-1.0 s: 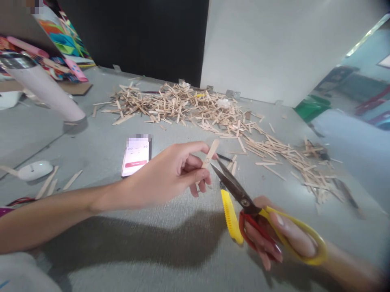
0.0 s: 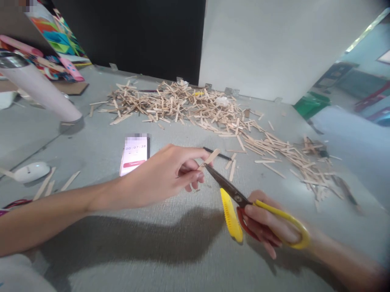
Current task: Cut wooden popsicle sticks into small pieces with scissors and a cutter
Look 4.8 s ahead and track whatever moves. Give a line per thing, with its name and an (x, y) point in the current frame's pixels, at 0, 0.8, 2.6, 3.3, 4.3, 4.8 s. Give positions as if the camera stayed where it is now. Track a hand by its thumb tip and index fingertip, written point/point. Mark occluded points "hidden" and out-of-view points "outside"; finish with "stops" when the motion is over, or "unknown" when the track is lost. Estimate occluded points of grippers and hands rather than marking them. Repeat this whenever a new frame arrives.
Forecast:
left hand: (207, 173)/(205, 176) (197, 168)/(209, 165) (211, 172)/(208, 169) (207, 172)/(208, 169) (208, 169)/(203, 169) (212, 172)/(207, 166)
right hand: (239, 208)/(258, 241) (229, 207)/(250, 223) unknown

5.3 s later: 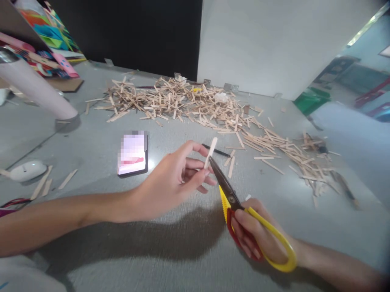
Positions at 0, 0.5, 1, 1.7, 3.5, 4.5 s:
red and yellow handled scissors: (237, 206) (238, 203) (242, 202) (237, 186) (245, 195) (245, 211)
wooden popsicle stick: (209, 156) (200, 149) (205, 154) (204, 151) (198, 172) (204, 155)
left hand: (217, 168)/(208, 162) (216, 164)/(208, 156) (212, 170)/(209, 172) (207, 160)/(204, 167) (214, 181)/(201, 176) (211, 166)/(208, 160)
right hand: (229, 208)/(248, 243) (236, 206)/(247, 239) (248, 205)/(260, 242) (236, 183)/(257, 217) (242, 208)/(246, 231) (246, 216)/(255, 245)

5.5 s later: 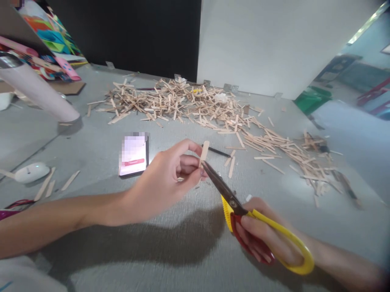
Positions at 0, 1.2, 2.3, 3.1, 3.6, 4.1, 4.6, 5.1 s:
red and yellow handled scissors: (239, 210) (234, 204) (232, 207) (232, 209) (231, 208) stops
right hand: (236, 215)/(253, 248) (228, 205)/(255, 244) (227, 210)/(244, 245) (224, 215)/(244, 245) (221, 214)/(242, 246) (228, 213)/(249, 243) (226, 209)/(244, 241) (223, 210)/(247, 243)

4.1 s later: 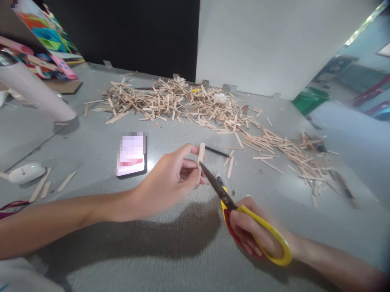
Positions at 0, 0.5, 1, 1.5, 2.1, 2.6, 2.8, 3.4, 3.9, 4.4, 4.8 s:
red and yellow handled scissors: (232, 206) (232, 205) (231, 205) (242, 189) (251, 204) (243, 212) (241, 211) (241, 208) (238, 211) (237, 211) (236, 213)
wooden popsicle stick: (200, 162) (200, 161) (201, 161) (201, 155) (190, 158) (193, 164) (194, 164) (197, 157) (198, 164) (199, 166) (199, 168)
left hand: (205, 169)/(201, 165) (205, 168)/(202, 166) (206, 171)/(201, 166) (207, 163)/(204, 163) (203, 158)/(201, 168) (199, 153)/(195, 169) (199, 155)/(198, 167) (206, 157)/(203, 169) (205, 159)/(201, 182) (206, 161)/(197, 184) (207, 163)/(197, 186)
right hand: (226, 212)/(247, 242) (224, 208)/(243, 241) (221, 210)/(246, 242) (236, 188)/(251, 226) (251, 217)/(251, 234) (247, 221)/(243, 229) (240, 219)/(246, 234) (228, 215)/(255, 235) (226, 219)/(257, 238) (230, 216)/(243, 231) (230, 218)/(237, 229)

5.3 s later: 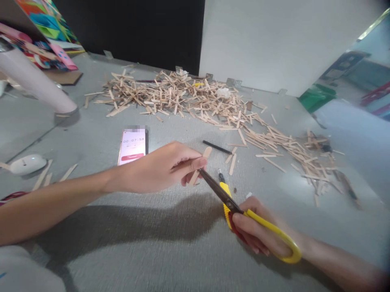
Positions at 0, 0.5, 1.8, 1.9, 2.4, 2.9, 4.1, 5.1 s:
red and yellow handled scissors: (236, 210) (236, 210) (239, 204) (239, 202) (236, 207) stops
left hand: (212, 161)/(193, 185) (211, 161)/(195, 185) (209, 159)/(195, 182) (208, 157)/(198, 177) (207, 158)/(202, 180) (209, 159)/(200, 182) (209, 155)/(206, 178) (211, 164)/(194, 189)
right hand: (228, 217)/(255, 246) (226, 221)/(253, 243) (235, 205)/(255, 241) (241, 205)/(253, 240) (231, 211)/(248, 243) (233, 216)/(243, 238) (223, 215)/(245, 243) (230, 216)/(244, 239)

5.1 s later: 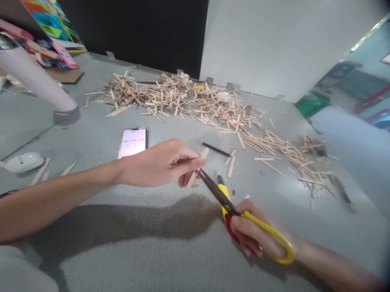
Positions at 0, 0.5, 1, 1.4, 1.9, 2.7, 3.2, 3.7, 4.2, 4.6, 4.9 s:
red and yellow handled scissors: (235, 212) (233, 213) (231, 211) (235, 203) (233, 207) (231, 202) (243, 173) stops
wooden popsicle stick: (198, 167) (196, 172) (195, 172) (196, 159) (198, 165) (197, 166) (204, 163) (203, 160) (206, 155) (206, 152) (211, 158)
left hand: (211, 166)/(194, 190) (207, 173)/(181, 194) (206, 171)/(186, 188) (205, 154)/(196, 178) (207, 159)/(201, 181) (209, 161)/(202, 180) (207, 165)/(196, 178) (205, 162)/(198, 170) (206, 162)/(206, 169) (204, 164)/(208, 159) (204, 166)/(201, 164)
right hand: (229, 217)/(242, 241) (225, 219)/(253, 252) (224, 215)/(257, 249) (234, 205)/(252, 243) (232, 215)/(249, 244) (225, 205)/(254, 241) (234, 172)/(241, 198) (236, 169)/(239, 191) (235, 171)/(238, 190) (234, 171)/(239, 191) (238, 176)/(237, 192)

